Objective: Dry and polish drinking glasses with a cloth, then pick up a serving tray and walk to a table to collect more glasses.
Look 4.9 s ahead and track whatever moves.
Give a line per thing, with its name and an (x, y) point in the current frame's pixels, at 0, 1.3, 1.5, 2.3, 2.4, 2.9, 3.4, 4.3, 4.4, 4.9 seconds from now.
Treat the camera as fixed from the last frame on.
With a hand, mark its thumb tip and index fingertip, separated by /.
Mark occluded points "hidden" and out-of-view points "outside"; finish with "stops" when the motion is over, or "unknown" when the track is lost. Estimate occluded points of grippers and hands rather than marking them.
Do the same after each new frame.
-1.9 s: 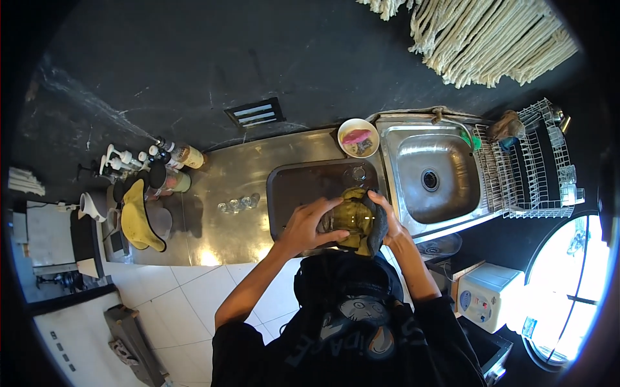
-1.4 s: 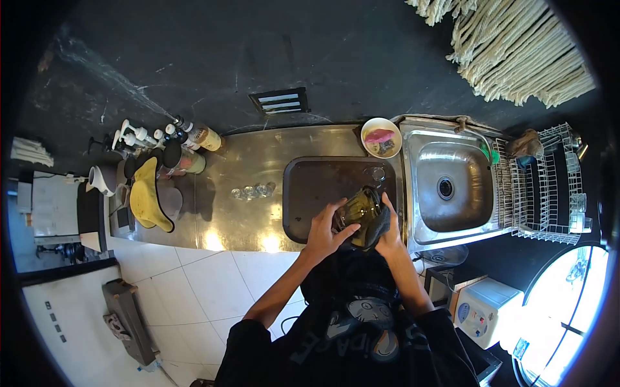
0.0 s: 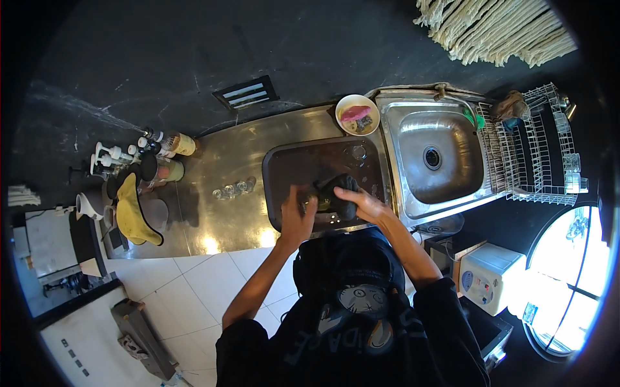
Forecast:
clear drinking glass: (309, 200) (236, 148) stops
clear drinking glass: (358, 153) (358, 153) (358, 153) (349, 147) (345, 141) (430, 154) (511, 163) (523, 182) (524, 185) (529, 202)
yellow and dark grey cloth: (336, 194) (434, 186) (445, 200) (448, 220) (449, 220) (453, 179) (504, 177) (507, 182) (506, 184) (507, 206)
left hand: (317, 196)/(310, 185) (246, 144)/(233, 138) (241, 145)/(228, 138) (355, 147)/(344, 138) (346, 139)/(338, 132) (416, 148)/(417, 142) (501, 166)/(488, 148) (511, 197)/(506, 162) (510, 199)/(505, 165) (516, 217)/(516, 176)
right hand: (335, 189)/(327, 189) (458, 182)/(447, 169) (466, 199)/(459, 188) (465, 233)/(464, 211) (466, 231)/(463, 208) (474, 181)/(457, 165) (503, 179)/(494, 158) (517, 165)/(502, 162) (520, 172)/(500, 165) (518, 190)/(502, 185)

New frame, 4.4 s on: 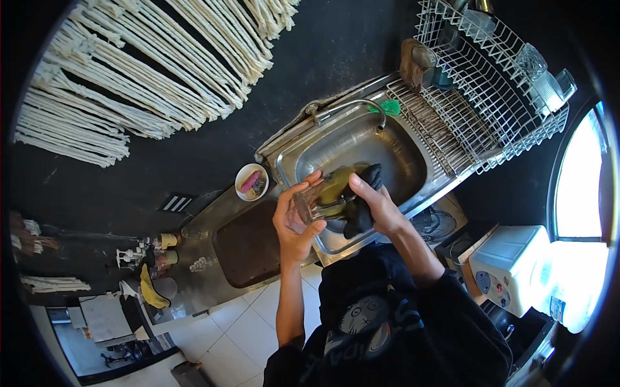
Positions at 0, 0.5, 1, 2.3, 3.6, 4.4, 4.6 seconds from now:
clear drinking glass: (319, 200) (325, 223) (330, 233) (325, 240) (324, 238) (328, 245) (328, 237)
yellow and dark grey cloth: (351, 195) (357, 225) (365, 230) (355, 229) stops
left hand: (328, 222)/(306, 182) (334, 247)/(321, 189) (339, 247)/(326, 215) (336, 254)/(324, 218) (336, 251)/(319, 212) (344, 264)/(332, 225) (342, 250)/(319, 204)
right hand: (357, 169)/(342, 172) (368, 195)/(337, 201) (382, 193)/(343, 204) (349, 228)/(332, 214) (351, 242)/(330, 218) (386, 209)/(340, 213) (354, 261)/(329, 222)

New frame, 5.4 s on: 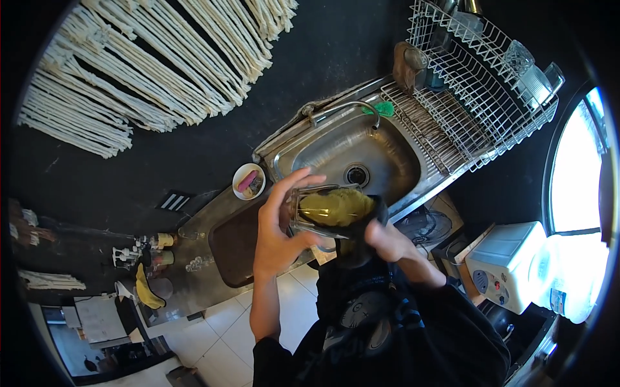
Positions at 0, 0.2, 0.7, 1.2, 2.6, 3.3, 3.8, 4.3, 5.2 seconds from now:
clear drinking glass: (321, 209) (327, 214) (342, 213) (344, 211) (330, 224) (325, 225) (326, 219) (328, 232) (330, 198)
yellow and dark grey cloth: (349, 215) (353, 220) (357, 221) (359, 220) (356, 227) (352, 233) (346, 232) (355, 238) (352, 212)
left hand: (333, 239)/(314, 180) (334, 220)/(319, 192) (333, 233)/(311, 177) (346, 251)/(332, 189) (334, 244)/(323, 192) (331, 236)/(317, 195) (323, 249)/(317, 175) (326, 266)/(325, 194) (331, 227)/(320, 169)
right hand: (367, 226)/(328, 200) (353, 245)/(330, 210) (353, 261)/(329, 210) (384, 225)/(337, 205) (392, 248)/(330, 207) (351, 301)/(317, 232) (329, 306)/(305, 230) (371, 307)/(321, 244) (333, 270)/(322, 198)

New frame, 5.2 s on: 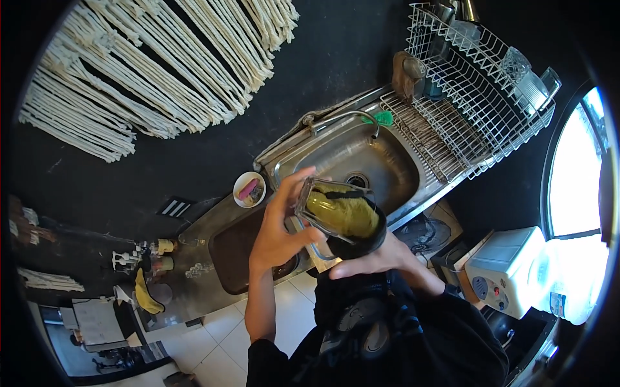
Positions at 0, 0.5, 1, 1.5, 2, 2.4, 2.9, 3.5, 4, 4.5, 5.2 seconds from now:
clear drinking glass: (329, 208) (315, 214) (296, 185) (299, 192) (293, 205) (229, 221) (173, 245) (188, 241) (182, 242) stops
yellow and dark grey cloth: (351, 221) (335, 233) (369, 221) (332, 191) (303, 217) (300, 237) (294, 244) (292, 258) (250, 240) (288, 222) (356, 154)
left hand: (330, 235)/(319, 179) (292, 231)/(320, 176) (280, 200)/(291, 161) (304, 197)/(294, 180) (297, 211)/(285, 192) (235, 220)/(222, 216) (175, 239)/(166, 245) (193, 235)/(182, 240) (266, 250)/(274, 241) (293, 215)/(292, 204) (376, 151)/(365, 171)
right hand: (332, 277)/(321, 207) (375, 243)/(320, 215) (433, 205)/(388, 182) (339, 192)/(326, 184) (327, 197)/(306, 197) (333, 200)/(323, 210) (325, 216)/(314, 215) (322, 236)/(312, 233) (267, 227)/(263, 223) (304, 244)/(305, 234) (355, 191)/(352, 173)

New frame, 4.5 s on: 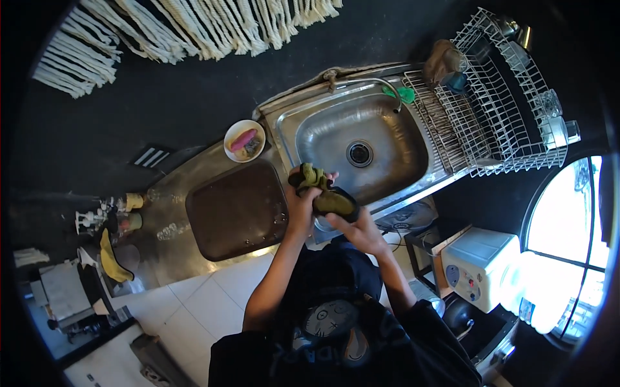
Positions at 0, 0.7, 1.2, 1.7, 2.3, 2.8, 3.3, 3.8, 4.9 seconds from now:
yellow and dark grey cloth: (324, 193) (398, 130) (400, 92) (379, 166) (237, 218) (168, 269) (155, 271) hidden hidden
left hand: (319, 182)/(317, 169) (419, 133)/(399, 148) (411, 94)/(392, 102) (379, 175)/(357, 148) (220, 280)/(217, 272) (195, 332)/(198, 329) (160, 340)/(160, 338) outside outside
right hand: (330, 219)/(327, 205) (377, 165)/(375, 145) (365, 128)/(365, 109) (389, 166)/(386, 158) (248, 205)/(250, 193) (175, 256)/(175, 246) (158, 293)/(154, 284) (146, 377)/(144, 378) outside

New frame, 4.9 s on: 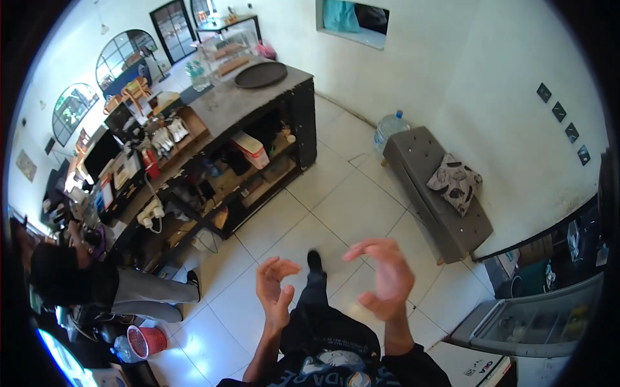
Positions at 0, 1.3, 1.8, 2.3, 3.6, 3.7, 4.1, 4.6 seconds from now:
round dark serving tray: (261, 74) (264, 82) (303, 41) (293, 31) (219, 21) (217, 20) (212, 25) (213, 24)
left hand: (292, 286)/(277, 257) (248, 108)/(239, 111) (285, 63)/(278, 64) (278, 41)/(276, 43) (205, 33)/(204, 35) (202, 32)/(202, 33) (197, 33)/(198, 35) (203, 31)/(206, 33)
right hand: (354, 294)/(366, 250) (385, 112)/(385, 111) (316, 47)/(312, 52) (317, 36)/(314, 39) (232, 25)/(233, 26) (229, 25)/(231, 25) (222, 28)/(225, 27) (220, 28)/(224, 28)

